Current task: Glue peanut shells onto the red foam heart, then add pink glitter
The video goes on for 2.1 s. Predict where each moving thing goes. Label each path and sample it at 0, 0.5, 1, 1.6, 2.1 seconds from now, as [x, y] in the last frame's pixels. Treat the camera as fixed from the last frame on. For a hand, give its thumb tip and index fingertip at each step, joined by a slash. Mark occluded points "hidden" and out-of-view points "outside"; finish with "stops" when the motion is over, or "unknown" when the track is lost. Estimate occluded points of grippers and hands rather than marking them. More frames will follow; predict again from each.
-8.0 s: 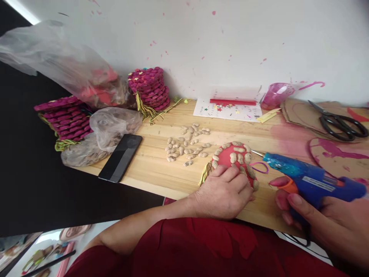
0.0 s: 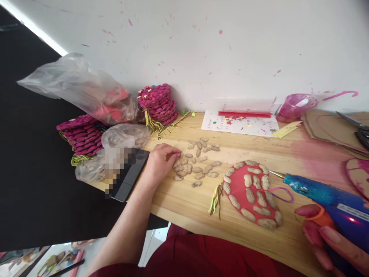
blue hot glue gun: hidden hidden [354, 216] outside [366, 216]
left hand: [178, 153]/[181, 153] [176, 150]/[177, 151] [204, 172]/[210, 169] [241, 214]/[243, 211] [241, 210]/[242, 205]

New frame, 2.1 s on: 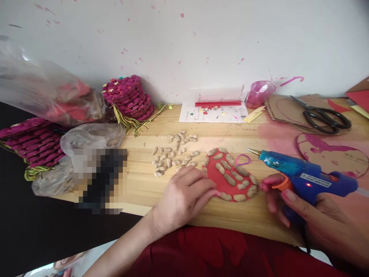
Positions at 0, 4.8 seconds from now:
left hand: [216, 192]/[217, 188] [153, 163]/[157, 163]

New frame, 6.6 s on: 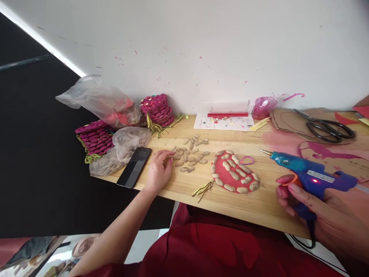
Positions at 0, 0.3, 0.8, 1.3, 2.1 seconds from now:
blue hot glue gun: [313, 175] [301, 173] [305, 172] [316, 179] hidden
left hand: [170, 159]/[175, 154] [170, 154]/[174, 150] [175, 150]/[174, 149] [172, 154]/[173, 152] [176, 151]/[177, 153]
right hand: [289, 181]/[290, 182] [272, 183]/[278, 182] [274, 182]/[276, 180] [278, 187]/[281, 184] unknown

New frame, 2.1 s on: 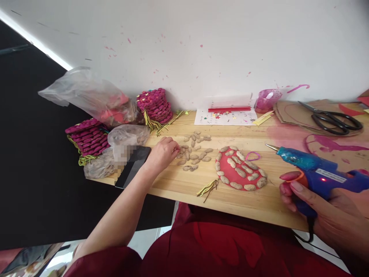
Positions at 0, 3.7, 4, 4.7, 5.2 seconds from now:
blue hot glue gun: hidden [321, 170] [323, 170] [324, 174] [331, 169]

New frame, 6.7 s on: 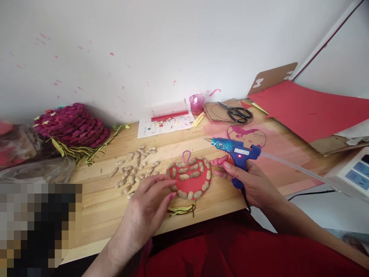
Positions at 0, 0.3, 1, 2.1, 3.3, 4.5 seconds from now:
blue hot glue gun: [238, 152] [238, 149] [234, 150] [238, 151] [233, 153] [229, 154]
left hand: [170, 192]/[176, 182] [176, 154]/[186, 153] [160, 190]/[164, 178] [116, 194]/[121, 188] [112, 182]/[117, 182] [116, 179]/[125, 173]
right hand: [223, 161]/[221, 161] [222, 162]/[220, 162] [219, 161]/[216, 160] [221, 163]/[221, 162] [220, 162]/[219, 164] [215, 165]/[218, 166]

